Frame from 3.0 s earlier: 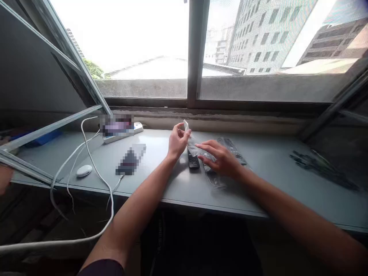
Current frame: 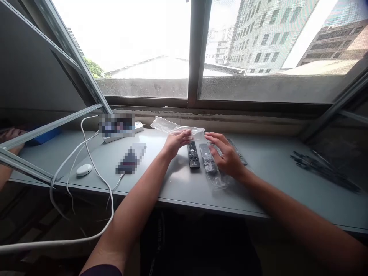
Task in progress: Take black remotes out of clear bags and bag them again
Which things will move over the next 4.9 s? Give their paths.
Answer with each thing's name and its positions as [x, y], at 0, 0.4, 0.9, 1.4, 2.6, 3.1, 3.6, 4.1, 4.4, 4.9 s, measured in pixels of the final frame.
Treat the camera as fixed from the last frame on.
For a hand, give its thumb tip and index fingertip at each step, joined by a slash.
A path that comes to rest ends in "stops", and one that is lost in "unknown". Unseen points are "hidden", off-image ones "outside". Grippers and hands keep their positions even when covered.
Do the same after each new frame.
clear plastic bag: [178, 129] [179, 129] [180, 130] [181, 130] [189, 134] [192, 135] [194, 137] [191, 138] [189, 137] [178, 132]
left hand: [191, 129]/[189, 131] [192, 129]/[191, 132] [193, 129]/[192, 134] [195, 131]/[195, 136] [184, 127]/[189, 131] [184, 125]/[190, 131] [185, 126]/[192, 131] [187, 128]/[193, 129] [185, 129]/[193, 129] [172, 129]/[177, 124]
right hand: [210, 147]/[202, 138] [213, 145]/[205, 135] [211, 147]/[201, 138] [210, 148]/[203, 139] [204, 154]/[199, 145] [204, 155]/[198, 146] [204, 156]/[198, 148] [200, 158]/[193, 148] [201, 156]/[193, 149] [198, 161]/[195, 159]

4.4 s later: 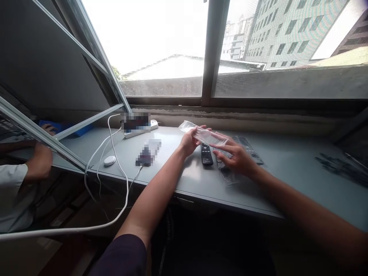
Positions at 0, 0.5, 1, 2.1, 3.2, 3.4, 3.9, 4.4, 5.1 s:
black remote control: [206, 154] [206, 154] [205, 149] [216, 140] [228, 130] [231, 131] [232, 131] [233, 135] [233, 140]
clear plastic bag: [203, 134] [191, 130] [191, 130] [188, 126] [191, 129] stops
left hand: [198, 127]/[207, 127] [186, 126]/[190, 122] [189, 126]/[190, 122] [184, 125]/[182, 120] [188, 126]/[188, 120] [187, 128]/[188, 120] [186, 126]/[187, 122] [188, 126]/[188, 124] [186, 125]/[193, 123]
right hand: [214, 153]/[207, 146] [212, 157]/[208, 155] [204, 167]/[200, 161] [227, 136]/[227, 137] [231, 144]/[229, 135] [234, 136]/[228, 134] [237, 128]/[225, 134] [239, 129]/[232, 133] [238, 132]/[225, 132]

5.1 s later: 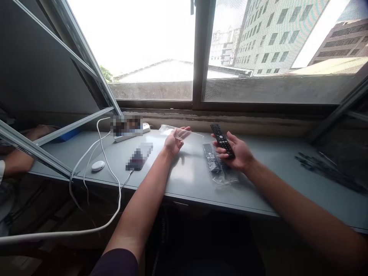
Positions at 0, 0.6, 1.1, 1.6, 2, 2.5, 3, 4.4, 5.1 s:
right hand: [227, 134]/[215, 135] [225, 133]/[218, 133] [223, 135]/[216, 138] [222, 137]/[214, 135] [222, 138]/[216, 137] [223, 134]/[217, 135] [225, 133]/[223, 135] [212, 148]/[215, 142] [214, 143]/[215, 137]

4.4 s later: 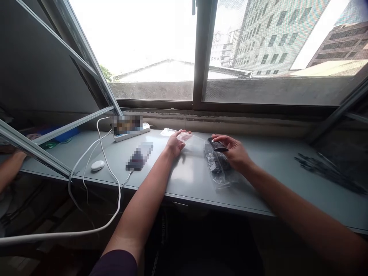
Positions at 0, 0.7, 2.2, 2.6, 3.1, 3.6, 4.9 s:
black remote control: [218, 145] [219, 138] [219, 140] [222, 138] [223, 143] [223, 136] [211, 143]
left hand: [182, 130]/[185, 131] [182, 130]/[185, 130] [182, 130]/[185, 129] [182, 130]/[185, 130] [182, 130]/[185, 130] [180, 130]/[184, 127] [173, 126]/[176, 124]
right hand: [213, 148]/[215, 142] [214, 143]/[216, 137] [224, 133]/[217, 137] [224, 134]/[221, 137] [222, 136]/[219, 137] [218, 140]/[220, 135] [212, 145]/[212, 141]

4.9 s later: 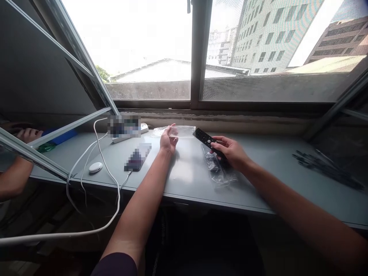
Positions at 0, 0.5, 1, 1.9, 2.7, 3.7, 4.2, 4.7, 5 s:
black remote control: [209, 143] [206, 144] [202, 138] [199, 137] [198, 135] [188, 132] stops
clear plastic bag: [175, 132] [182, 133] [179, 132] [182, 132] [189, 131] stops
left hand: [171, 126]/[174, 124] [194, 133]/[194, 133] [188, 129]/[187, 129] [190, 129]/[188, 131] [191, 130]/[188, 133] [190, 130]/[186, 132] [197, 136]/[195, 136] [194, 132]/[191, 133] [196, 134]/[193, 135]
right hand: [210, 144]/[210, 140] [208, 145]/[210, 144] [213, 139]/[216, 138] [212, 141]/[214, 140] [212, 140]/[215, 139] [210, 143]/[207, 141] [209, 147]/[202, 141] [215, 137]/[215, 131] [211, 140]/[210, 129]

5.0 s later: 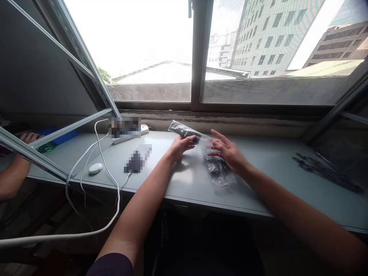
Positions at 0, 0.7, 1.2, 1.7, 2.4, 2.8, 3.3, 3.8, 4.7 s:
black remote control: [186, 132] [187, 133] [190, 133] [193, 133] [196, 139] [193, 139] [196, 140] [202, 150] [211, 153]
clear plastic bag: [190, 134] [191, 135] [196, 134] [200, 134] [199, 140] [196, 142] [199, 146] [204, 154] [212, 155]
left hand: [197, 136]/[193, 137] [197, 137]/[195, 137] [188, 131]/[189, 132] [193, 133]/[193, 135] [186, 130]/[187, 132] [186, 133]/[184, 132] [192, 135]/[190, 132] [200, 141]/[197, 136] [200, 142]/[195, 139]
right hand: [211, 142]/[210, 131] [208, 148]/[202, 143] [212, 143]/[207, 138] [211, 145]/[206, 137] [205, 157]/[199, 147] [205, 156]/[201, 156] [211, 145]/[206, 141] [209, 150]/[200, 148] [211, 145]/[206, 148]

